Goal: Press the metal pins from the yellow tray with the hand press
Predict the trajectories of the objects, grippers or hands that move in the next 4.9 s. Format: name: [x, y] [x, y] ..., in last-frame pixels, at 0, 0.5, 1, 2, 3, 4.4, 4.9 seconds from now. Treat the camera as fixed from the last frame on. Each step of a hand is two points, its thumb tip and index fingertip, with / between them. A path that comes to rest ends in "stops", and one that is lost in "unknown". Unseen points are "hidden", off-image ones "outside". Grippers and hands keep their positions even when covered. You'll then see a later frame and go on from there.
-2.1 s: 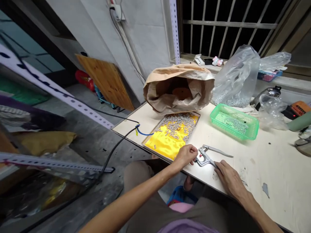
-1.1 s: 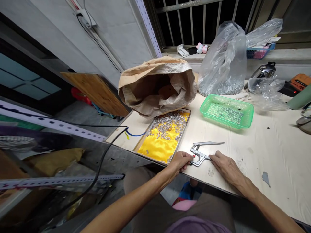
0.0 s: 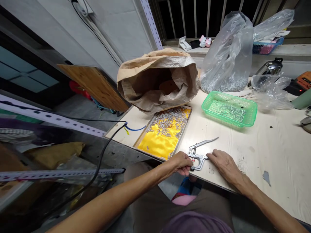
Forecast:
silver hand press pliers: [198, 159] [199, 160] [199, 161] [199, 161] [203, 162] [208, 152] [194, 151]
left hand: [193, 166]/[192, 166] [195, 169]/[192, 170] [199, 168]/[195, 169] [195, 168]/[195, 169] [198, 169]/[196, 170] [210, 153]/[210, 149] [217, 172]/[217, 159]
right hand: [214, 159]/[209, 160] [210, 159]/[208, 163] [201, 161]/[200, 163] [201, 162]/[200, 161] [217, 171]/[215, 146] [212, 152]/[213, 150] [212, 137]/[210, 139]

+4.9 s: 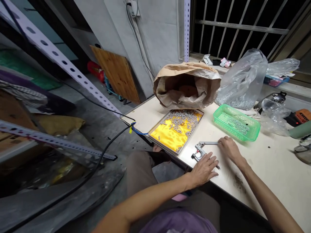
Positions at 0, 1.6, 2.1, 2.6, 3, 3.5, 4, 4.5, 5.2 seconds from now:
silver hand press pliers: [201, 151] [201, 150] [201, 150] [201, 150] [202, 152] [205, 153] [205, 154] [203, 159] [203, 160]
small metal pin: hidden hidden hidden hidden [195, 149] [198, 154] [197, 157] [196, 162] [194, 164]
left hand: [217, 174]/[218, 163] [189, 125]/[186, 129] [179, 131]/[177, 134] [172, 133]/[169, 133] [196, 151]/[195, 150] [199, 153]/[196, 155] [197, 156]/[195, 159] [197, 164]/[193, 166] [195, 162]/[192, 166]
right hand: [218, 142]/[215, 144] [194, 126]/[189, 128] [174, 128]/[178, 131] [176, 127]/[175, 130] [211, 161]/[208, 160] [220, 165]/[216, 167] [221, 166]/[216, 168] [211, 168]/[211, 150] [212, 165]/[211, 153]

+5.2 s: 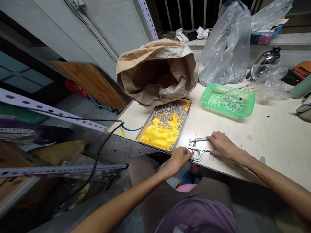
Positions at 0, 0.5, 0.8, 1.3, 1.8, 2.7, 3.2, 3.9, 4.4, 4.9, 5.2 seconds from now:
silver hand press pliers: [200, 149] [210, 147] [210, 146] [197, 146] [194, 143] [198, 147] [199, 147] [199, 149] stops
small metal pin: hidden hidden hidden hidden hidden [191, 147] [192, 151] [192, 154] stops
left hand: [192, 153]/[190, 159] [208, 154]/[208, 140] [209, 149]/[206, 146] [219, 165]/[218, 152] unknown
right hand: [210, 151]/[208, 140] [214, 156]/[213, 142] [214, 148]/[214, 150] [217, 136]/[215, 134] [190, 155]/[189, 155] [209, 153]/[207, 153] [210, 151]/[210, 154] [209, 153]/[210, 146] [212, 153]/[209, 137] [211, 156]/[210, 136] [212, 158]/[211, 137]

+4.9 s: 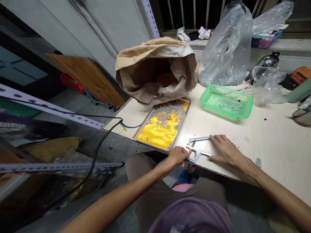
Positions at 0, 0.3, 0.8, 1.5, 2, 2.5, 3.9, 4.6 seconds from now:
silver hand press pliers: [197, 150] [197, 150] [205, 150] [208, 143] [195, 145] [195, 144] [192, 143] [196, 145]
small metal pin: hidden hidden hidden hidden hidden hidden [157, 125] [190, 148]
left hand: [189, 154]/[188, 158] [189, 154]/[189, 158] [203, 156]/[204, 144] [209, 146]/[208, 143] [216, 165]/[217, 155] unknown
right hand: [209, 157]/[208, 137] [209, 159]/[209, 138] [210, 156]/[207, 146] [211, 146]/[212, 143] [204, 134]/[203, 134] [183, 136]/[181, 137] [157, 123]/[160, 128] [208, 152]/[205, 153]

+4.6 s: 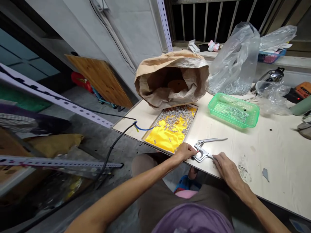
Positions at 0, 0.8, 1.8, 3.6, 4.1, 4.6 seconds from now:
left hand: [197, 152]/[195, 154] [197, 157]/[192, 158] [196, 156]/[194, 156] [197, 160]/[199, 158] [174, 142]/[175, 145] [195, 154]/[194, 156]
right hand: [215, 159]/[211, 159] [213, 161]/[213, 142] [214, 161]/[212, 151] [197, 133]/[195, 135] [213, 149]/[212, 150] [213, 160]/[212, 164]

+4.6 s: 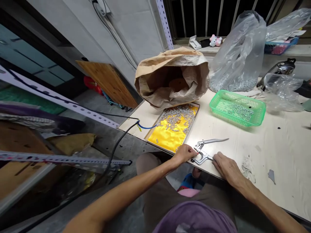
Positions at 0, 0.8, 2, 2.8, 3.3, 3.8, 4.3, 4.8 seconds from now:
silver hand press pliers: [204, 152] [203, 154] [215, 157] [205, 153] stops
small metal pin: hidden hidden hidden hidden hidden [185, 130] [198, 157] [198, 159]
left hand: [196, 154]/[195, 156] [196, 159]/[190, 161] [215, 160]/[214, 154] [215, 166]/[218, 160] [182, 131]/[183, 134] [183, 131]/[184, 133] [198, 156]/[197, 159] [197, 159]/[193, 164]
right hand: [215, 160]/[214, 164] [213, 164]/[212, 140] [222, 160]/[220, 159] [192, 153]/[190, 152] [230, 106]/[228, 104] [216, 162]/[216, 164] [217, 162]/[217, 166] [214, 165]/[214, 148]

